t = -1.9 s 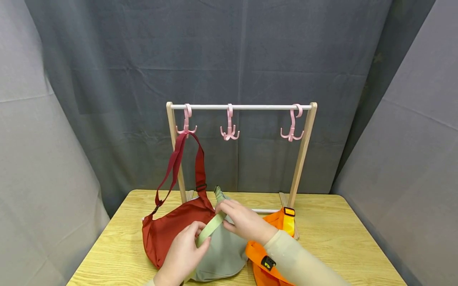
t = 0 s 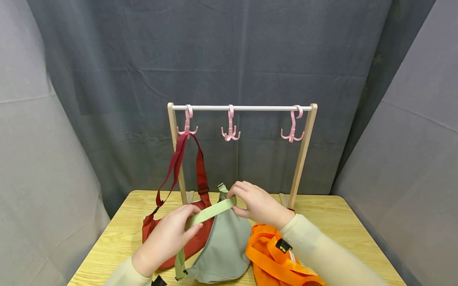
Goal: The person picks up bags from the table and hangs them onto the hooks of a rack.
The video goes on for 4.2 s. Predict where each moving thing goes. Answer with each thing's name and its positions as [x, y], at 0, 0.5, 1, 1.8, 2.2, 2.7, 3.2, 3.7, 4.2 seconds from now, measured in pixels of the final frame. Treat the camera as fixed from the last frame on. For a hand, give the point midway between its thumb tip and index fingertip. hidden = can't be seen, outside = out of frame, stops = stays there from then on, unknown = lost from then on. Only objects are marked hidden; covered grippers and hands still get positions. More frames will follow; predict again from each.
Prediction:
green shoulder bag: [223, 249] [223, 247] [222, 243] [221, 236] [220, 231] [219, 228] [219, 228] [215, 229] [220, 227]
left hand: [210, 219] [209, 216] [208, 206] [211, 186] [212, 175] [213, 168] [213, 163] [214, 157] [217, 153]
right hand: [237, 201] [238, 196] [240, 191] [244, 177] [243, 169] [242, 162] [241, 158] [240, 153] [242, 149]

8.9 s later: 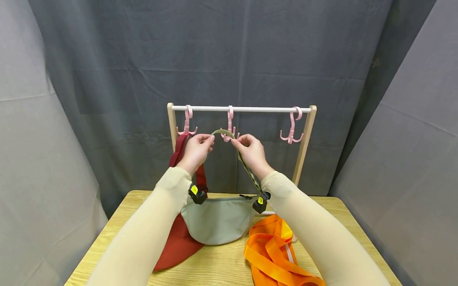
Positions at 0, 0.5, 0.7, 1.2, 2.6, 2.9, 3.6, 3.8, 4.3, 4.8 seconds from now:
left hand: [221, 137] [221, 141] [221, 143] [221, 145] [222, 148] [223, 148] [220, 150] [221, 155] [226, 170] [232, 187]
right hand: [242, 142] [242, 145] [242, 146] [242, 147] [243, 154] [244, 156] [247, 158] [250, 161] [254, 170] [263, 184]

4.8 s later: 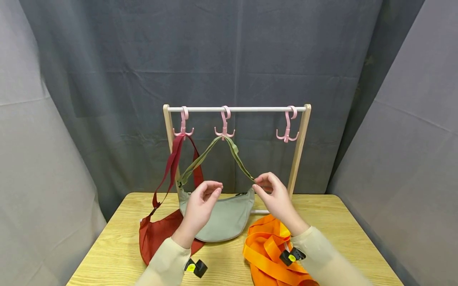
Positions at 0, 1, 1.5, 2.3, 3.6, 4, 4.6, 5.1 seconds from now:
left hand: [229, 187] [236, 210] [236, 214] [238, 224] [255, 243] [260, 249] [264, 253] [264, 255]
right hand: [260, 183] [270, 207] [273, 215] [279, 223] [281, 253] [283, 261] [285, 267] [288, 270]

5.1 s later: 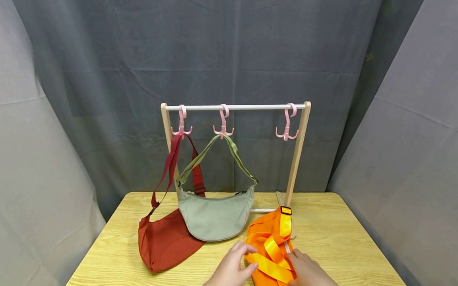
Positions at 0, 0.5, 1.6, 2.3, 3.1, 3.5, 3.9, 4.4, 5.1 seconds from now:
right hand: [288, 269] [284, 264] [282, 267] [278, 268] [281, 270] [284, 269] [282, 266] [283, 264] [282, 259]

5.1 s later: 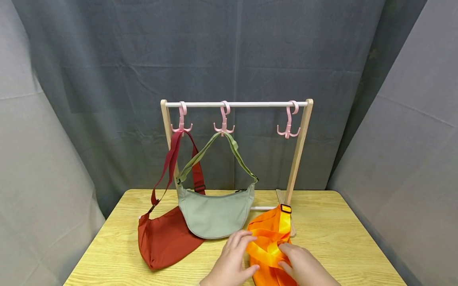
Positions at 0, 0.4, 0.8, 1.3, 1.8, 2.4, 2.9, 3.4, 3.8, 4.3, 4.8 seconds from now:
left hand: [264, 249] [268, 248] [272, 248] [275, 251] [277, 253] [276, 250] [275, 248] [275, 246] [275, 242] [272, 238] [270, 232]
right hand: [283, 258] [282, 260] [281, 261] [282, 263] [281, 264] [280, 263] [282, 264] [283, 259] [286, 254] [286, 246] [290, 245]

